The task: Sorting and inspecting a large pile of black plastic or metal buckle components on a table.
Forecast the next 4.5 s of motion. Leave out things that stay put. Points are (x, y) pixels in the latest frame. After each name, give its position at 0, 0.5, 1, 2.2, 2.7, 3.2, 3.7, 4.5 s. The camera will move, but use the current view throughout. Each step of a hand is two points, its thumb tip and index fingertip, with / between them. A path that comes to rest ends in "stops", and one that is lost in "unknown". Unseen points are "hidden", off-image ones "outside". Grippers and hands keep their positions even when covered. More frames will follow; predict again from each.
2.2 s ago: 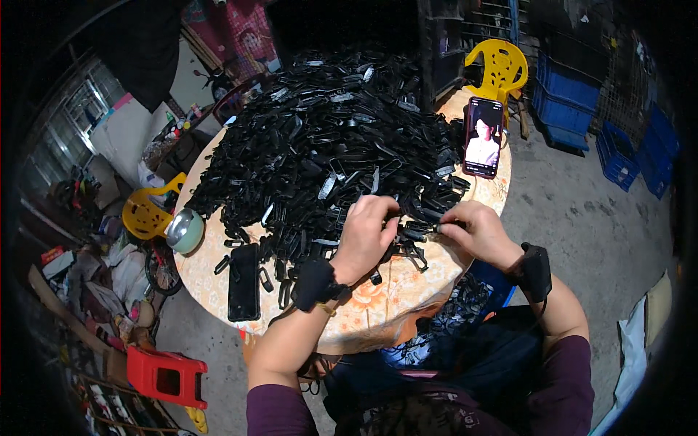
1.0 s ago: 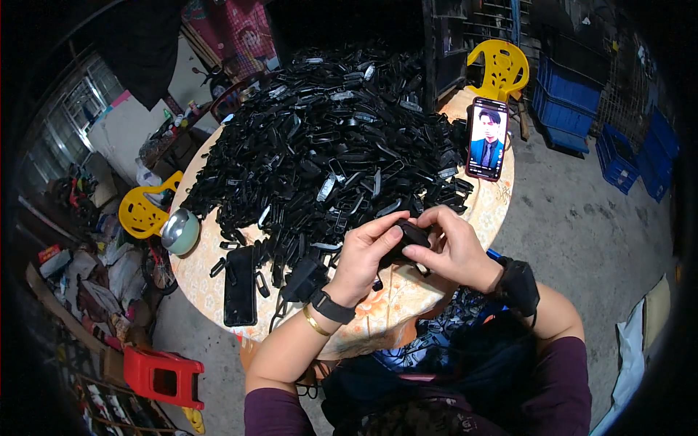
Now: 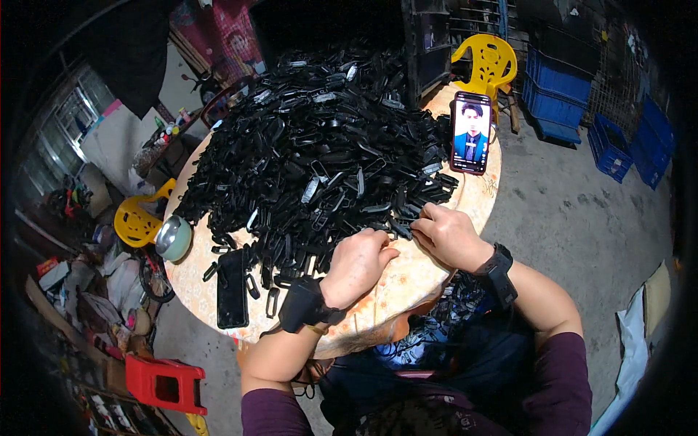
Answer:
black plastic buckle: (389, 237) (383, 224) (388, 235) (396, 231) (400, 243) hidden hidden hidden
left hand: (396, 250)/(386, 242) (388, 225)/(391, 212) (395, 242)/(398, 223) (389, 231)/(391, 213) (402, 242)/(409, 225) (407, 248)/(412, 233) (393, 230)/(395, 210) (393, 237)/(393, 218)
right hand: (417, 237)/(417, 228) (406, 221)/(410, 222) (414, 221)/(410, 196) (396, 243)/(400, 221) (423, 239)/(417, 225) (453, 181)/(452, 167) (421, 238)/(431, 227) (417, 233)/(407, 230)

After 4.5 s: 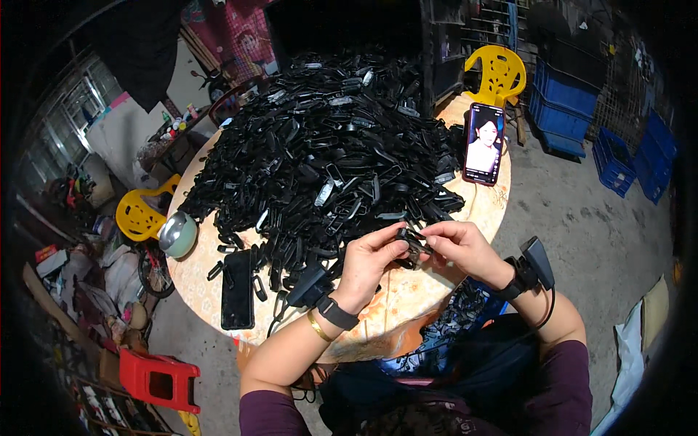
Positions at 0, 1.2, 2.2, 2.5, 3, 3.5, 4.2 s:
black plastic buckle: (411, 240) (433, 280) hidden hidden hidden hidden hidden
left hand: (405, 244)/(405, 224) (434, 293)/(440, 264) (411, 244)/(414, 227) (408, 246)/(410, 228) (402, 242)/(403, 223) (405, 245)/(410, 227) (441, 312)/(451, 288)
right hand: (429, 241)/(418, 237) (456, 178)/(448, 163) (455, 221)/(458, 213) (440, 226)/(434, 220) (425, 238)/(414, 236) (414, 259)/(417, 236) (467, 195)/(467, 183)

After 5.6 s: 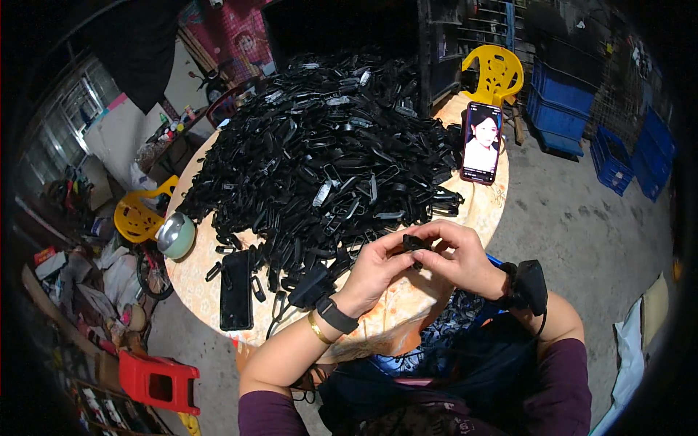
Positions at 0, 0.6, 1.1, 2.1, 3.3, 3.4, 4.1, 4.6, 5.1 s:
black plastic buckle: (416, 244) (411, 240) (410, 240) (426, 292) hidden hidden hidden hidden hidden
glossy black plastic buckle: hidden hidden hidden (326, 199) (406, 242) (406, 242) (410, 243) (417, 273) (419, 300)
left hand: (413, 253)/(419, 231) (408, 252)/(407, 228) (406, 249)/(406, 225) (337, 201)/(328, 187) (399, 242)/(410, 238) (398, 242)/(408, 238) (400, 239)/(409, 225) (421, 269)/(425, 236) (431, 279)/(430, 266)
right hand: (416, 253)/(415, 235) (417, 253)/(422, 236) (419, 254)/(423, 236) (433, 302)/(436, 277) (423, 237)/(411, 226) (422, 238)/(411, 227) (403, 261)/(408, 246) (441, 187)/(436, 180) (450, 191)/(447, 177)

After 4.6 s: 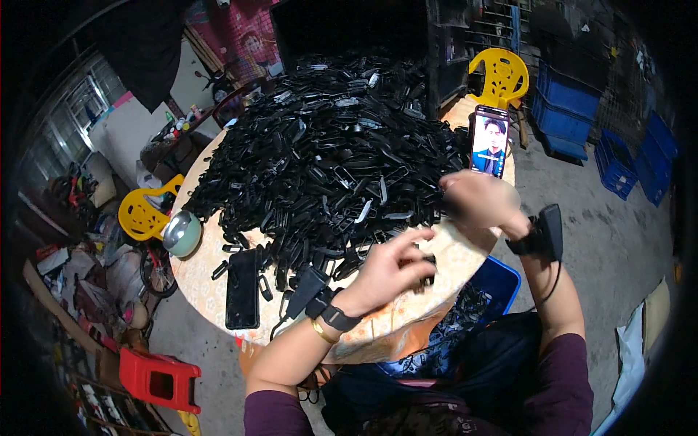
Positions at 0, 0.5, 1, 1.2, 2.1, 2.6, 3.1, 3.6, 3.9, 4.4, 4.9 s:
glossy black plastic buckle: (425, 272) (427, 300) stops
black plastic buckle: hidden hidden (412, 235) (406, 236) (417, 234) (419, 239) (423, 248) (437, 311) hidden hidden hidden
glossy black plastic buckle: hidden hidden hidden hidden hidden hidden hidden hidden hidden (387, 240) (404, 231)
left hand: (429, 269)/(432, 237) (438, 280)/(437, 266) (412, 237)/(413, 222) (407, 236)/(407, 221) (412, 245)/(413, 219) (411, 246)/(415, 228) (410, 247)/(420, 232) (434, 294)/(434, 283) (405, 235)/(406, 223) (380, 222)/(394, 215) (400, 232)/(406, 217)
right hand: (449, 188)/(444, 182) (457, 193)/(454, 179) (427, 242)/(427, 224) (455, 229)/(462, 216) (438, 242)/(428, 234) (431, 245)/(425, 236) (420, 264)/(420, 253) (435, 209)/(431, 182) (423, 216)/(422, 192) (426, 238)/(424, 222) (421, 237)/(429, 229)

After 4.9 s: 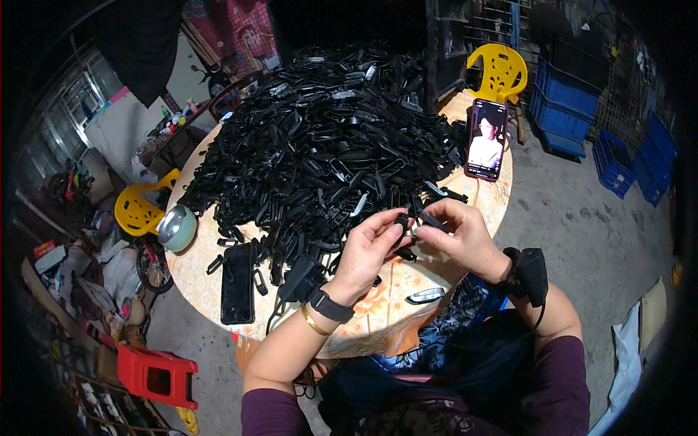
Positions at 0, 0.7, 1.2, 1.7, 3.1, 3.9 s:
glossy black plastic buckle: (401, 225) (407, 226) (412, 237) (412, 287) (405, 294) (405, 294)
black plastic buckle: hidden hidden hidden hidden (429, 229) (422, 251)
left hand: (398, 225)/(403, 210) (399, 228)/(402, 209) (399, 233)/(410, 219) (341, 198)/(340, 187) (375, 201)/(372, 197) (386, 219)/(385, 206)
right hand: (419, 230)/(427, 223) (421, 237)/(418, 216) (409, 251)/(415, 234) (416, 302)/(416, 281) (436, 221)/(426, 212) (429, 260)/(422, 245)

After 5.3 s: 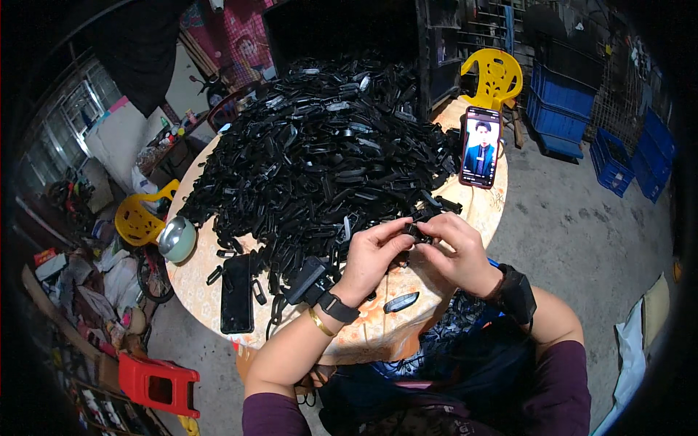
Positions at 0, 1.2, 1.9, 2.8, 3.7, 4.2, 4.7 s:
black plastic buckle: (416, 232) (443, 296) hidden hidden hidden hidden hidden
left hand: (409, 238)/(409, 219) (422, 270)/(420, 253) (404, 246)/(411, 233) (397, 238)/(393, 231) (394, 231)/(399, 212) (397, 227)/(405, 216) (398, 228)/(403, 208)
right hand: (423, 249)/(422, 227) (444, 229)/(444, 216) (452, 195)/(446, 175) (421, 234)/(414, 220) (416, 237)/(411, 223) (418, 227)/(410, 203) (415, 239)/(411, 216)

